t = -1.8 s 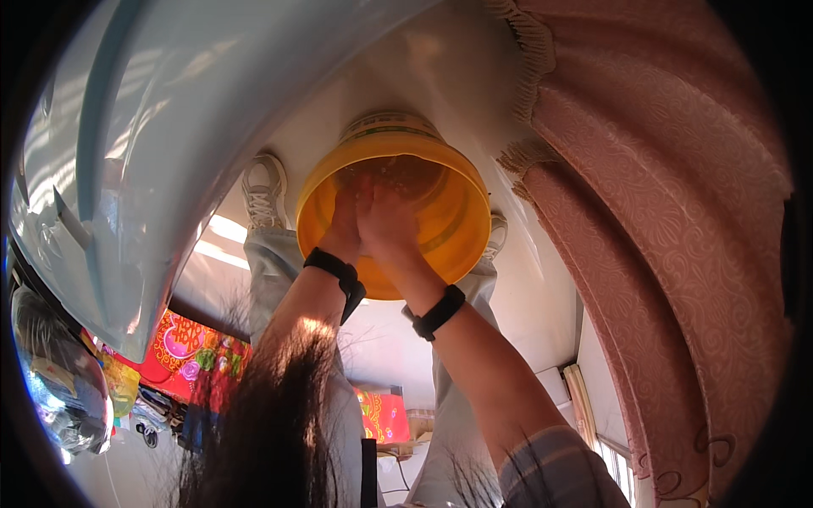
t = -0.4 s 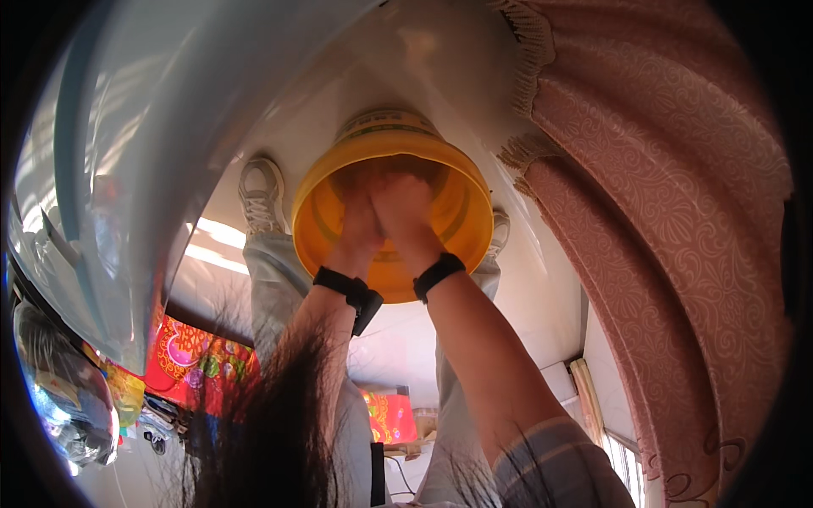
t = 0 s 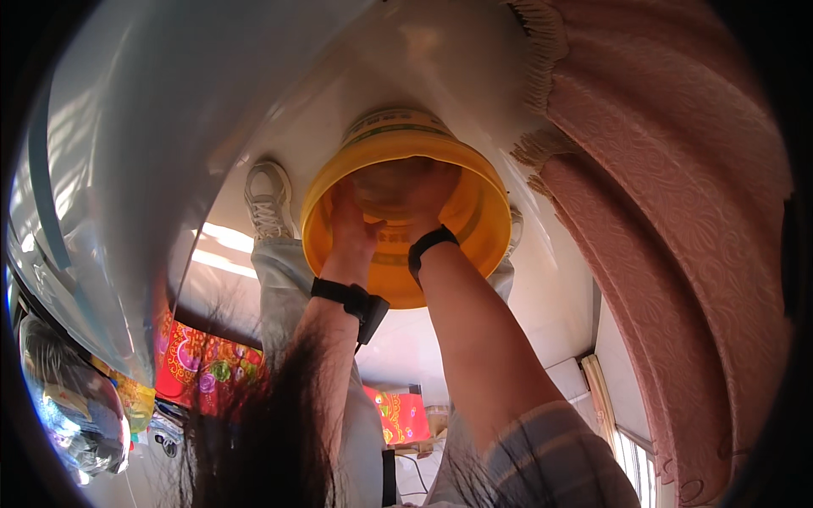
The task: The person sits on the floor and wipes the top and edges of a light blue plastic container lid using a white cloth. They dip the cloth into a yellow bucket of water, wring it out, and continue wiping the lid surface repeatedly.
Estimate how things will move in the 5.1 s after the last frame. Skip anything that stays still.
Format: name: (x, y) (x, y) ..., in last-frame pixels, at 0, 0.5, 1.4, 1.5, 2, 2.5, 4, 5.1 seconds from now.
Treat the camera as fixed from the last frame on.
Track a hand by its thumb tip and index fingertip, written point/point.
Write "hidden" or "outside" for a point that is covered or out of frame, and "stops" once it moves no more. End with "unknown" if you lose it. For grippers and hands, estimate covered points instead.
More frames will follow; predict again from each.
white cloth: (387, 193) (384, 203) (400, 238) (407, 240) hidden hidden outside hidden
left hand: (349, 178)/(347, 172) (373, 170)/(397, 172) (422, 268)/(406, 256) (427, 263)/(413, 253) (411, 235)/(411, 221) (414, 274)/(414, 264) outside unknown
right hand: (398, 164)/(399, 157) (397, 246)/(389, 238) (412, 243)/(400, 220) (421, 237)/(413, 221) (422, 249)/(427, 245) (404, 317)/(422, 300) outside/(505, 506) unknown

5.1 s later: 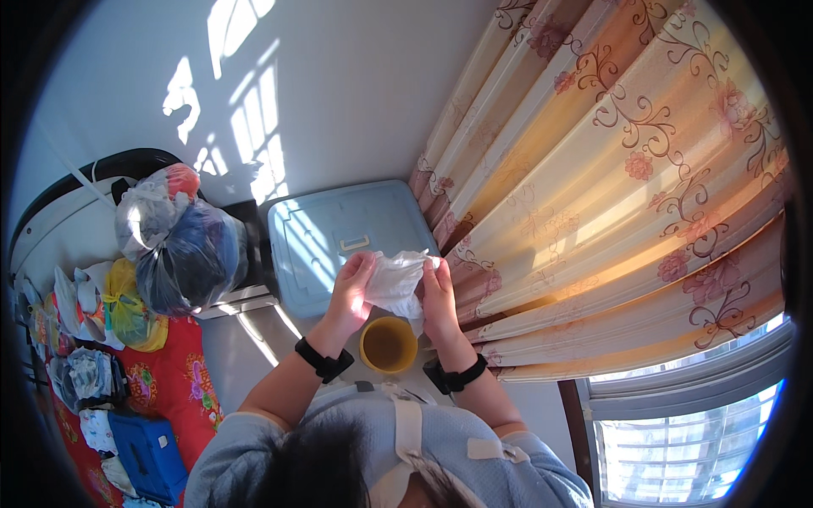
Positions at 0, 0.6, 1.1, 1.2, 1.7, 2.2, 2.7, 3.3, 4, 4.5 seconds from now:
white cloth: (396, 282) (392, 279) (370, 282) (383, 289) (397, 314) (399, 293) (390, 237) (310, 226) (336, 258) (317, 231)
left hand: (364, 255)/(377, 255) (362, 266)/(355, 263) (348, 269)/(355, 263) (364, 274)/(367, 265) (381, 283)/(379, 288) (374, 289)/(357, 273) (316, 241)/(314, 243) (289, 213)/(308, 216) (301, 279)/(299, 271) (303, 281)/(302, 269)
right hand: (426, 263)/(420, 261) (419, 264)/(428, 251) (439, 256)/(444, 246) (436, 250)/(445, 239) (398, 307)/(385, 297) (410, 268)/(402, 268) (386, 239)/(385, 228) (323, 227)/(327, 227) (345, 266)/(349, 255) (314, 247)/(317, 230)

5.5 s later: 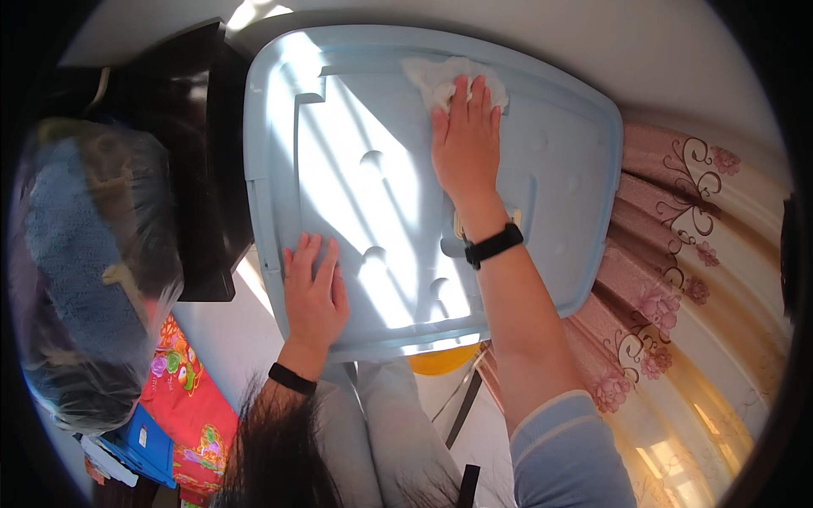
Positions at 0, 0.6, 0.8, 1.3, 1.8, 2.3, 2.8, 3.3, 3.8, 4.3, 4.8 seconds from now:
white cloth: (453, 81) (393, 161) (421, 123) (318, 114) (369, 70) (483, 83) (470, 87) (495, 74) (490, 188) (515, 154) (525, 104)
left hand: (333, 271)/(333, 242) (331, 269)/(331, 241) (332, 269)/(330, 241) (335, 271)/(332, 242) (341, 272)/(336, 242) (335, 271)/(333, 242) (336, 273)/(329, 242) (331, 274)/(326, 243) (346, 268)/(335, 229) (416, 272)/(399, 217) (403, 273)/(395, 216)
right hand: (439, 120)/(461, 86) (371, 205)/(385, 159) (407, 162)/(425, 121) (301, 154)/(302, 104) (325, 89)/(367, 59) (465, 116)/(480, 85) (482, 102)/(484, 97) (491, 101)/(494, 82) (507, 193)/(511, 171) (490, 180)/(502, 149) (487, 107)/(520, 89)

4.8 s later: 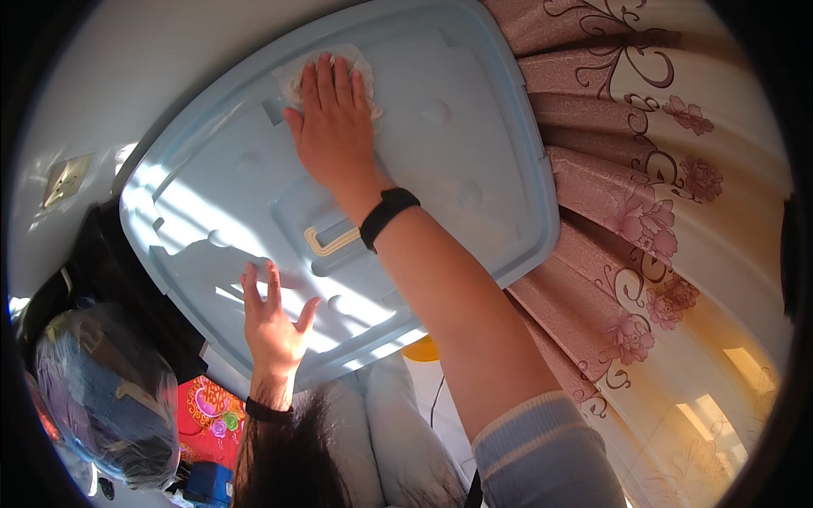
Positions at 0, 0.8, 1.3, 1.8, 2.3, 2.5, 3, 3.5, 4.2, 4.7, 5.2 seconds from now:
white cloth: (328, 76) (403, 38) (507, 173) (418, 77) (397, 77) (412, 105) (459, 82) (462, 46) (359, 87) (395, 79) (407, 60)
right hand: (288, 113)/(311, 67) (355, 46)/(394, 20) (482, 204)/(512, 176) (394, 101)/(390, 66) (376, 104)/(378, 63) (393, 147)/(387, 108) (432, 114)/(459, 81) (419, 48)/(455, 27) (339, 124)/(350, 82) (394, 109)/(393, 77) (399, 96)/(400, 58)

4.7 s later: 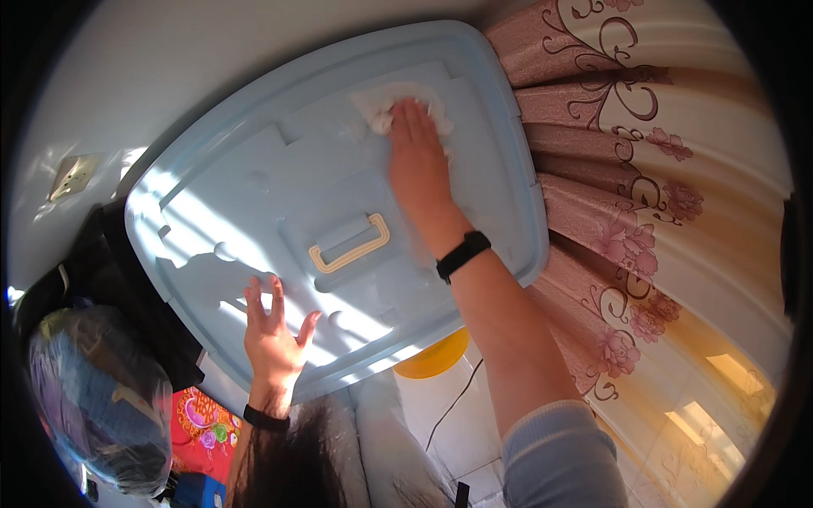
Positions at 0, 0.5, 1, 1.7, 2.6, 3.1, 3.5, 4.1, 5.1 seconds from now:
white cloth: (400, 107) (413, 89) (383, 150) (488, 153) (446, 325) (503, 284) (407, 288) (428, 277) (444, 232)
left hand: (313, 314)/(274, 278) (316, 316)/(275, 280) (317, 315)/(274, 277) (310, 312)/(271, 275) (322, 328)/(294, 292) (374, 343)/(366, 325) (378, 376)/(371, 353) (377, 385)/(371, 358) (365, 386)/(367, 370)
right hand: (397, 136)/(398, 105) (403, 123)/(405, 87) (373, 182)/(378, 144) (474, 179)/(497, 154) (485, 319)/(452, 305) (516, 288)/(520, 264) (389, 316)/(404, 282) (424, 299)/(433, 273) (446, 251)/(447, 235)

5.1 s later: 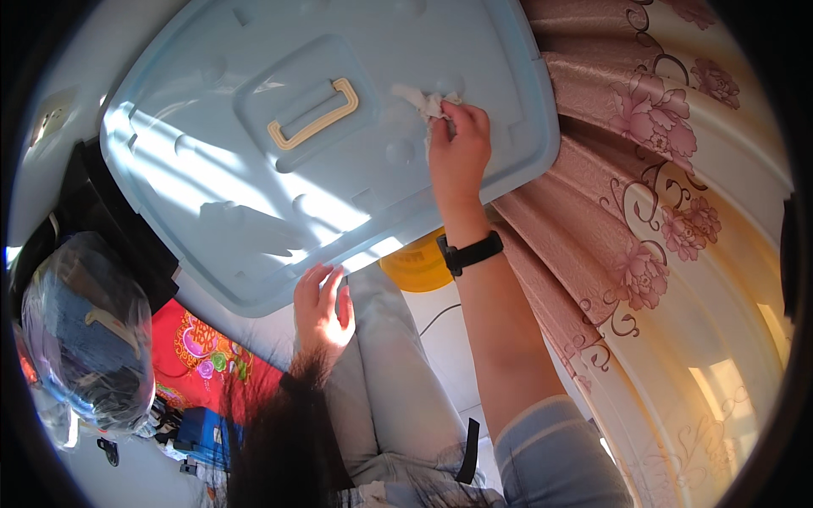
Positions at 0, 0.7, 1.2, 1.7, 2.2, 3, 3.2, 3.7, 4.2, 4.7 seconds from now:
white cloth: (429, 105) (405, 115) (469, 110) outside (243, 37) (277, 95) (500, 47) (468, 55) (403, 103) (482, 2)
left hand: (342, 291)/(341, 269) (346, 285)/(342, 263) (336, 277)/(327, 254) (338, 277)/(329, 253) (333, 275)/(323, 250) (326, 276)/(320, 256) (342, 279)/(340, 257) (354, 285)/(355, 264) (356, 283)/(359, 263) (360, 281)/(360, 258)
right hand: (433, 127)/(433, 108) (416, 138)/(403, 122) (480, 122)/(475, 107) (354, 4)/outside (253, 65)/(240, 58) (312, 116)/(305, 92) (497, 84)/(493, 61) (488, 70)/(485, 51) (436, 127)/(427, 105) outside

